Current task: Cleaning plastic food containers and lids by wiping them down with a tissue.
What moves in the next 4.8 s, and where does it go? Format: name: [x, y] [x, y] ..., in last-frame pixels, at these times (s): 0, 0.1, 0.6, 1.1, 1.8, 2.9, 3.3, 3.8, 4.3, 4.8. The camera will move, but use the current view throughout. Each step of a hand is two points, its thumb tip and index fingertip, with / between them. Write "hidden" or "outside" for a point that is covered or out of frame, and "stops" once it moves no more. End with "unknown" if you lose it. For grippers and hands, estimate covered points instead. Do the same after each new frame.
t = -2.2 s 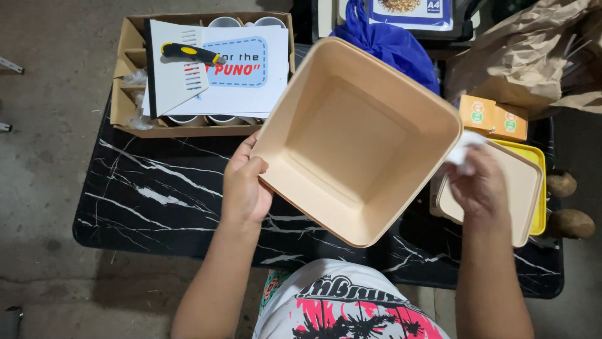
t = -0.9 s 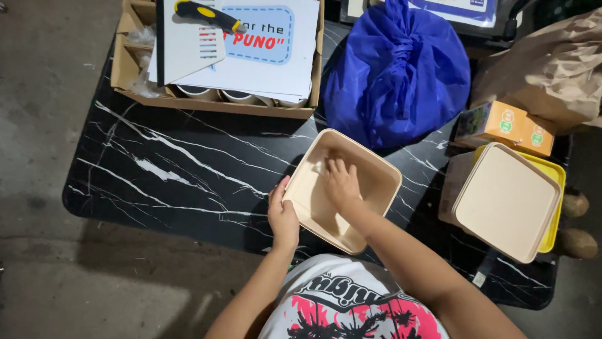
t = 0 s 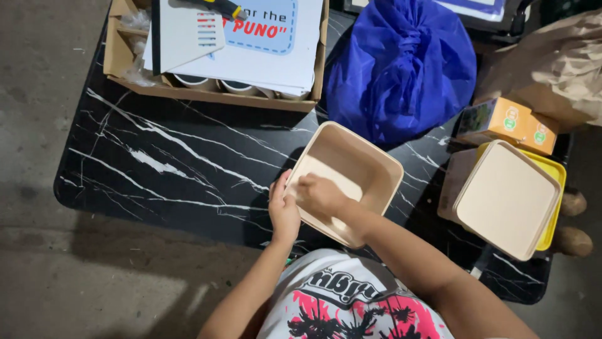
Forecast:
beige square plastic container: [343, 184] [346, 184] [348, 185] [350, 196] [336, 171] [259, 183] stops
beige square plastic lid: [506, 200] [506, 200] [506, 200] [506, 200] [506, 200] [506, 200] [505, 202] [518, 172] [514, 157] [528, 137]
white tissue: [299, 189] [300, 194] hidden hidden [306, 218] [518, 243] [533, 242] [444, 174] [463, 139] [424, 164]
left hand: [287, 197]/[290, 172] [289, 196]/[291, 172] [288, 187]/[295, 165] [306, 192]/[322, 173] [296, 189]/[305, 173] [422, 195]/[418, 180] [436, 194]/[432, 188] [421, 164]/[428, 148] [404, 156]/[412, 138] [392, 148]/[398, 127]
right hand: [306, 195]/[301, 189] [307, 208]/[303, 204] [341, 219]/[338, 210] [352, 174]/[347, 165] [316, 222]/[312, 217] [557, 258]/[539, 256] [554, 255]/[549, 247] [442, 200]/[450, 178] [427, 190]/[427, 173] [419, 196]/[422, 185]

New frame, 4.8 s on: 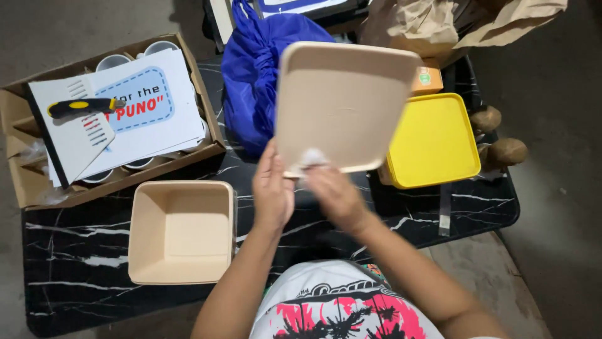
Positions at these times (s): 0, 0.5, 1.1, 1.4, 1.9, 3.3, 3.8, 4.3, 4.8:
beige square plastic lid: [343, 108] [317, 123] [330, 150] [320, 146] [340, 183] [313, 180] [297, 176] [300, 183] [294, 169]
white tissue: [313, 159] [346, 164] [303, 171] [288, 194] [314, 141] [351, 157] [396, 125] [332, 141] [292, 156]
left hand: [279, 158]/[280, 138] [269, 167]/[271, 148] [291, 191]/[290, 171] [284, 193]/[282, 172] [301, 207]/[298, 186] [279, 170]/[283, 159] [255, 168]/[260, 161] [268, 173]/[273, 164] [262, 167]/[263, 155]
right hand: [325, 187]/[317, 177] [338, 189]/[331, 178] [305, 165]/[300, 138] [298, 185]/[289, 168] [320, 123]/[318, 106] [361, 145]/[357, 134] [398, 136]/[399, 124] [313, 163]/[309, 148] [291, 188]/[280, 168]

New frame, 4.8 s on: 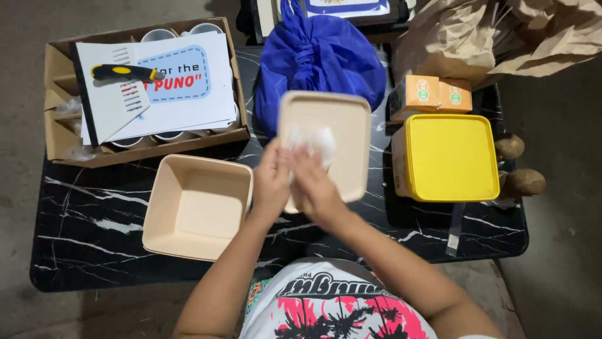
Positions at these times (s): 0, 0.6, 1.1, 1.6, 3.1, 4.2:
beige square plastic lid: [325, 151] [306, 134] [327, 130] [337, 171] [346, 163] [333, 201]
white tissue: [315, 143] [349, 143] [386, 130] [417, 133] [326, 158] [373, 132]
left hand: [284, 150]/[286, 139] [272, 154]/[277, 144] [277, 157]/[277, 142] [280, 160]/[286, 134] [310, 164]/[310, 139] [301, 160]/[300, 158]
right hand: [309, 175]/[302, 153] [339, 172]/[341, 148] [388, 132]/[383, 129] [431, 133]/[427, 119] [333, 184]/[330, 174] [379, 153]/[381, 135]

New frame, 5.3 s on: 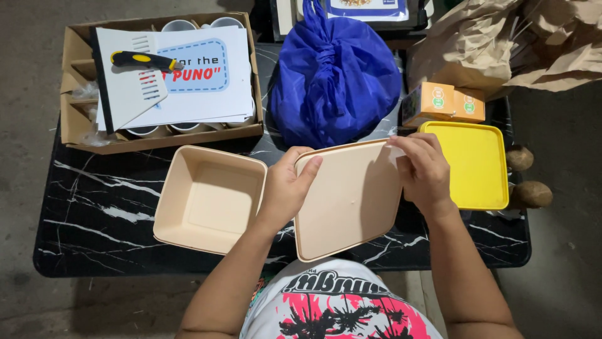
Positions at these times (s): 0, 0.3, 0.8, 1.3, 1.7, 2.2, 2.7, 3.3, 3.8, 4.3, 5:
beige square plastic lid: [348, 199] [347, 199] [344, 206] [340, 207] [333, 199] [345, 185] [340, 189] [334, 172] [316, 134] [301, 116] [309, 112]
white tissue: [396, 154] [396, 156] [379, 164] [377, 166] [388, 162] [375, 154] [373, 153] [364, 133] [376, 156] [344, 173] [332, 189]
left hand: [319, 159]/[318, 156] [320, 159]/[319, 156] [318, 159]/[325, 160] [313, 157]/[323, 159] [305, 155]/[313, 157] [338, 169]/[334, 164] [324, 167]/[324, 171] [305, 155]/[310, 159] [265, 120]/[278, 115] [246, 113]/[260, 107] [252, 110]/[267, 105]
right hand: [401, 152]/[393, 142] [399, 151]/[393, 144] [379, 160]/[372, 151] [373, 159]/[365, 151] [383, 157]/[378, 146] [374, 153]/[366, 143] [376, 151]/[380, 143] [368, 132]/[366, 122] [377, 143]/[378, 143] [353, 175]/[348, 166] [346, 188]/[338, 181]

